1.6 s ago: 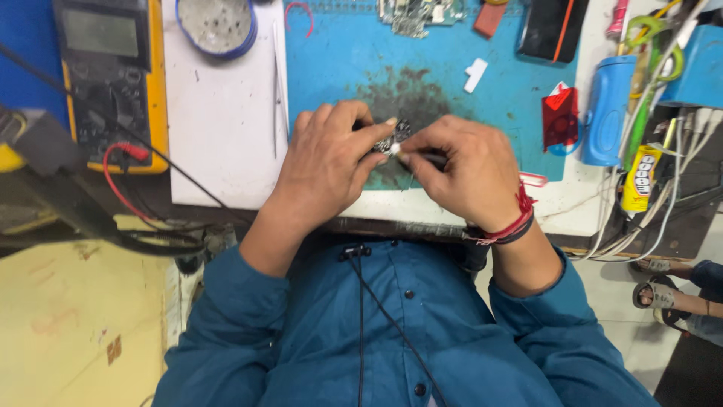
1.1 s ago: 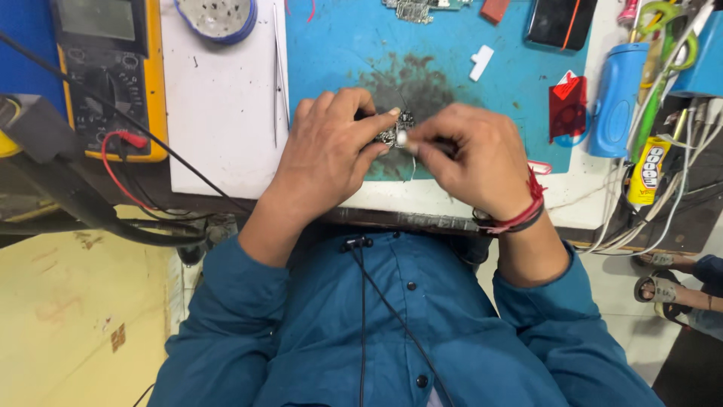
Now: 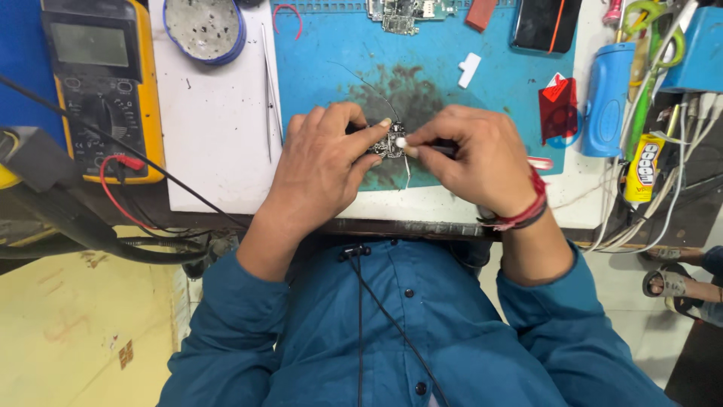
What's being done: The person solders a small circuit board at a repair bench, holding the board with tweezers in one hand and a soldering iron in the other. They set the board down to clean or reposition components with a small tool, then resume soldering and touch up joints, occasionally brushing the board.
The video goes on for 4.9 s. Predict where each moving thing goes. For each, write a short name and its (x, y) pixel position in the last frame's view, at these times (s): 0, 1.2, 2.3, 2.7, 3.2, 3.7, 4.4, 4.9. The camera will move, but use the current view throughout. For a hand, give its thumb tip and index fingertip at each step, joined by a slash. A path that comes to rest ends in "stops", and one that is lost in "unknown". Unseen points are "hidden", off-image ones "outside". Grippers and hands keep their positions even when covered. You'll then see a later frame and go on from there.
white and red toothbrush: (474, 153) (459, 161) (456, 165) (468, 169) (474, 168) (477, 167) (477, 164) (469, 159)
right hand: (414, 143)/(413, 135) (400, 161)/(399, 153) (394, 165)/(394, 157) (400, 157)/(399, 151) (400, 161)/(400, 155) (401, 163)/(399, 156) (403, 166)/(399, 158) (410, 160)/(406, 154)

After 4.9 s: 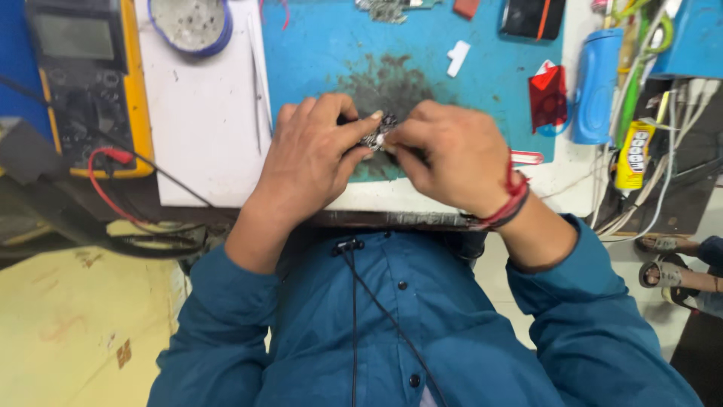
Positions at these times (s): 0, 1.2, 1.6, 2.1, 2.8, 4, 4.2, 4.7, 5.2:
small black circuit board: (376, 132) (382, 136) (381, 136) (380, 136) (380, 138) (382, 136) (374, 133) (364, 124) (359, 115)
white and red toothbrush: (460, 149) (486, 147) (478, 146) (477, 145) (468, 135) (486, 139) (500, 98) (491, 103) (491, 103)
left hand: (368, 155)/(378, 120) (369, 156)/(379, 121) (368, 156)/(379, 120) (368, 157)/(379, 121) (368, 156)/(377, 122) (370, 162)/(380, 126) (391, 150)/(363, 102) (176, 79)/(126, 42) outside
right hand: (401, 152)/(398, 145) (408, 141)/(410, 137) (413, 141)/(412, 134) (401, 141)/(403, 135) (408, 137)/(408, 130) (419, 150)/(414, 141) (459, 98)/(455, 89) (365, 145)/(369, 113) (347, 136)/(365, 101)

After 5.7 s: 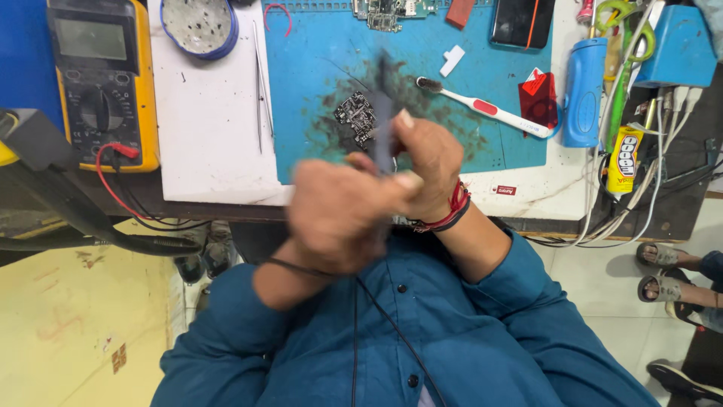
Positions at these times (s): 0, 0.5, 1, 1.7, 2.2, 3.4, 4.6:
grey soldering iron: (383, 141) (510, 128) (398, 155) (396, 155) (392, 152) (395, 151) (437, 182)
metal tweezers: (261, 87) (261, 87) (257, 91) (223, 105) (217, 120) (280, 117) (305, 116)
left hand: (391, 197)/(411, 178) (364, 299)/(388, 293) (267, 112)/(252, 99) (212, 121)/(209, 117) (254, 126)/(238, 106) (322, 124)/(309, 108) (341, 123)/(332, 111)
right hand: (355, 157)/(397, 121) (489, 94)/(501, 83) (364, 158)/(378, 112) (379, 146)/(371, 110) (363, 158)/(369, 106) (364, 153)/(375, 110) (390, 153)/(393, 146)

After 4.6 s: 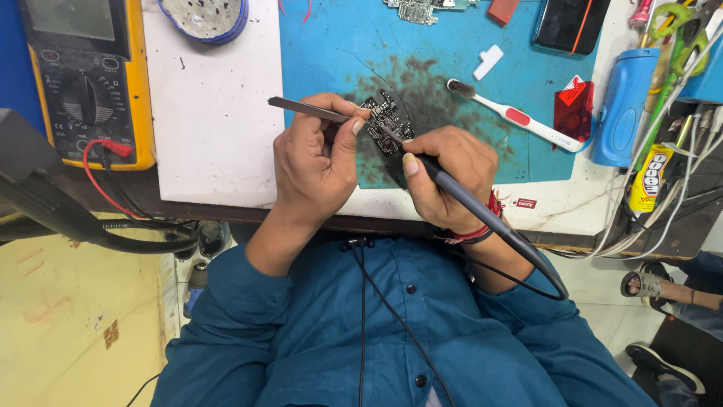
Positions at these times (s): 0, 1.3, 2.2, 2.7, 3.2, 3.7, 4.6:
right hand: (409, 155)/(412, 148) (404, 156)/(410, 147) (410, 151)/(414, 144) (409, 151)/(414, 142) (407, 150)/(411, 142) (406, 148)/(408, 140) (411, 138)/(417, 117)

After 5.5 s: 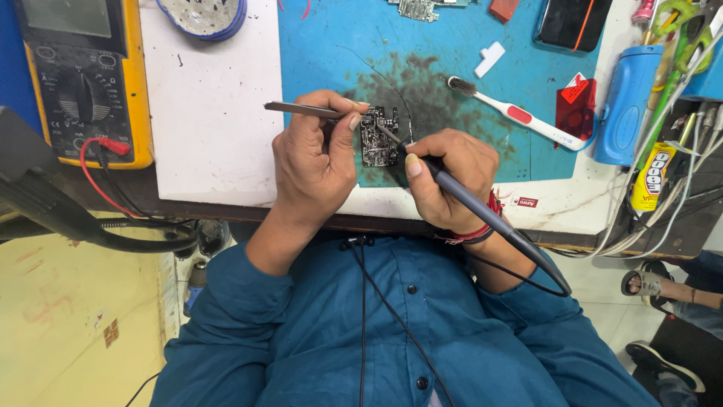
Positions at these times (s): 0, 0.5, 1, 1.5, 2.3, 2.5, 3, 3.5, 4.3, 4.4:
grey soldering iron: (460, 193) (457, 192) (457, 191) (458, 190) (456, 189) (456, 189) (423, 162) (423, 162) (473, 190) (474, 190)
right hand: (412, 155)/(417, 151) (407, 153)/(413, 147) (408, 151)/(413, 146) (410, 154)/(415, 151) (407, 151)/(412, 148) (406, 152)/(412, 149) (375, 162)/(407, 118) (393, 146)/(406, 107) (414, 145)/(417, 143) (413, 145)/(416, 144)

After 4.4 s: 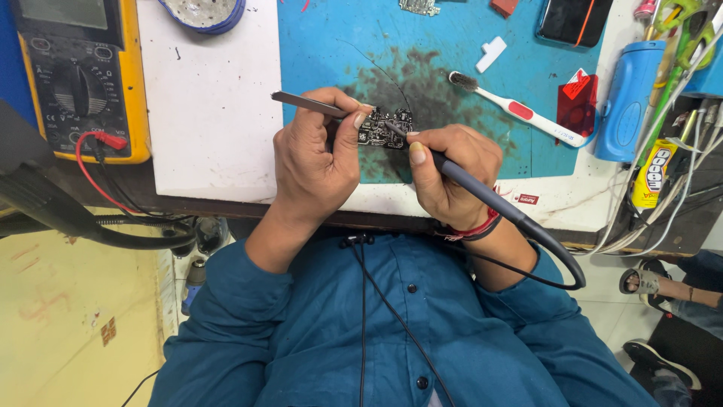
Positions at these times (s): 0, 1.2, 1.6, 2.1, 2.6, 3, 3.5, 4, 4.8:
grey soldering iron: (474, 187) (474, 186) (474, 187) (474, 186) (473, 187) (473, 187) (474, 188) (475, 188) (418, 159)
right hand: (413, 142)/(416, 141) (411, 142)/(417, 140) (412, 142)/(415, 139) (410, 140)/(414, 135) (409, 141)/(414, 137) (409, 140)/(413, 136) (411, 141)/(416, 137) (412, 140)/(416, 139) (398, 153)/(398, 112)

